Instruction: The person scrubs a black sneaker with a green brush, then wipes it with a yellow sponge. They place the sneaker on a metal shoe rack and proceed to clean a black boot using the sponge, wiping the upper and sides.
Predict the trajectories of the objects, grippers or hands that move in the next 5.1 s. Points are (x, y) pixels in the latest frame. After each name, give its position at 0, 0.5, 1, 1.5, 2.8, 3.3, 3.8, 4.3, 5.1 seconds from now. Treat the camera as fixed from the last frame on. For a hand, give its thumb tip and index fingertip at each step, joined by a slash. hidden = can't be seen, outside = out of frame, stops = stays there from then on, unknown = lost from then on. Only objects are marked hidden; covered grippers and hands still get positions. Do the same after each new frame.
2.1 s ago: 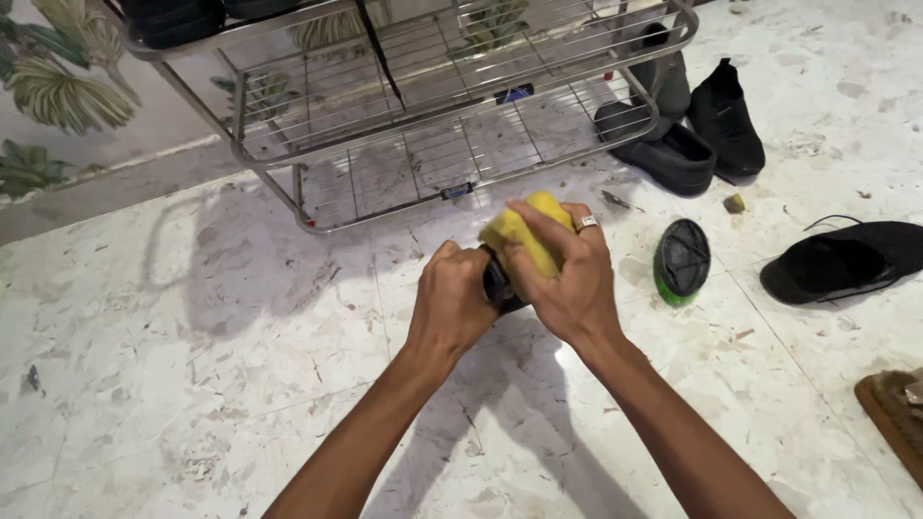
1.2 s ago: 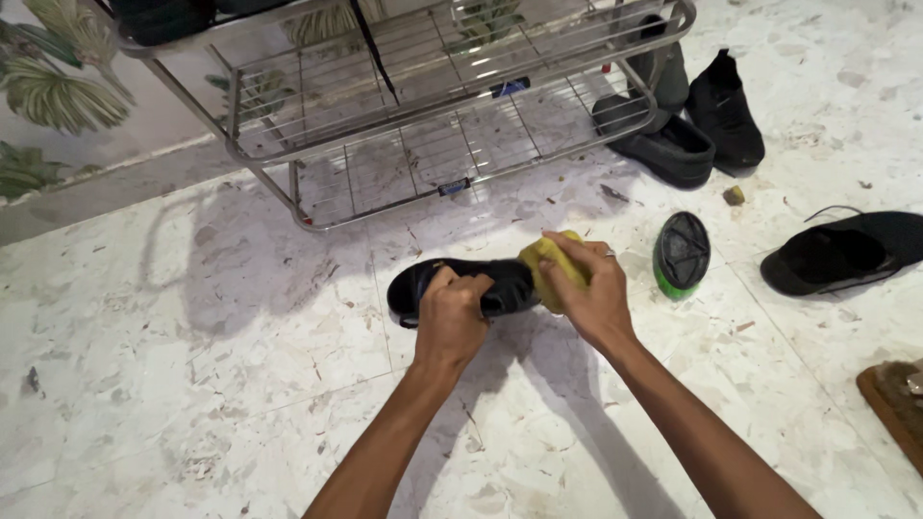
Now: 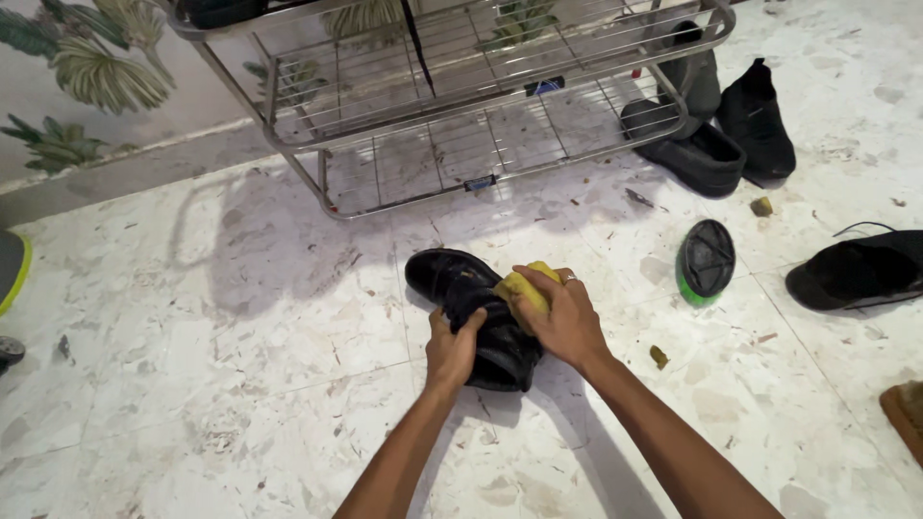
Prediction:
shiny black lace-up boot: (477, 316) (484, 320) (497, 301) (496, 303) (522, 294) (497, 307) (490, 317) (505, 338) (509, 356)
yellow sponge: (528, 288) (526, 275) (533, 302) (494, 237) (557, 240) (554, 319) (573, 368) (564, 301) (489, 242)
left hand: (481, 313)/(446, 307) (500, 329)/(452, 290) (502, 324)/(468, 283) (512, 327)/(456, 272) (527, 340)/(483, 264) (509, 343)/(457, 279) (502, 335)/(459, 293) (508, 365)/(475, 308) (508, 389)/(472, 314)
right hand: (520, 300)/(521, 269) (516, 282)/(518, 246) (524, 321)/(526, 286) (485, 255)/(487, 222) (543, 236)/(555, 217) (542, 334)/(538, 304) (558, 386)/(561, 352) (549, 309)/(550, 279) (473, 252)/(486, 236)

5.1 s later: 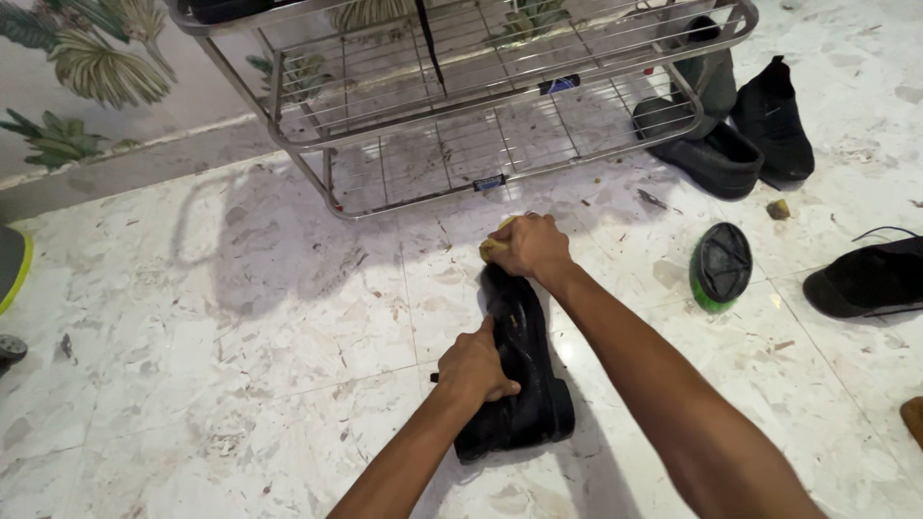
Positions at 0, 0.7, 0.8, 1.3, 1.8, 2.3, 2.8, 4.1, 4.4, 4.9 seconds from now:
shiny black lace-up boot: (518, 360) (491, 362) (490, 370) (482, 379) (501, 375) (497, 387) (498, 387) (496, 373) (519, 381) (526, 381)
yellow sponge: (499, 244) (566, 315) (557, 303) (479, 287) (555, 267) (527, 308) (510, 322) (541, 274) (491, 302) (461, 334)
left hand: (516, 394)/(479, 317) (520, 412)/(485, 324) (513, 400)/(459, 343) (507, 382)/(505, 374) (529, 385)/(491, 377) (486, 380)/(487, 356) (458, 378)/(464, 374) (472, 369)/(466, 356) (520, 385)/(508, 370) (532, 388)/(517, 384)
right hand: (482, 253)/(495, 238) (555, 315)/(561, 294) (548, 304)/(553, 285) (465, 312)/(466, 291) (528, 289)/(540, 250) (531, 342)/(523, 273) (545, 344)/(498, 328) (546, 300)/(530, 252) (490, 331)/(478, 310) (469, 343)/(452, 323)

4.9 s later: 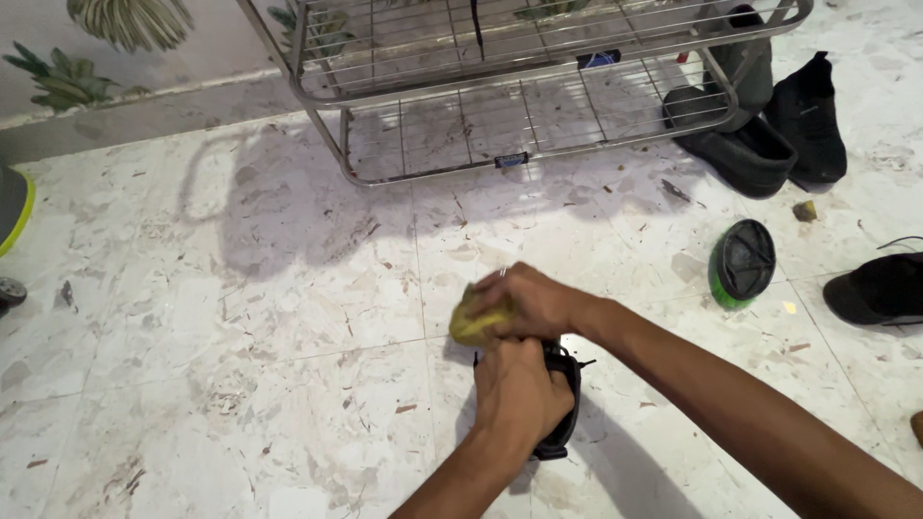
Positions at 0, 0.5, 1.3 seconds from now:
shiny black lace-up boot: (545, 369) (551, 357) (565, 344)
yellow sponge: (480, 317) (560, 243) (584, 243)
left hand: (552, 376)/(536, 372) (556, 372)/(536, 360) (556, 329)/(547, 300)
right hand: (489, 327)/(472, 306) (563, 257)/(560, 222) (602, 247)/(599, 218)

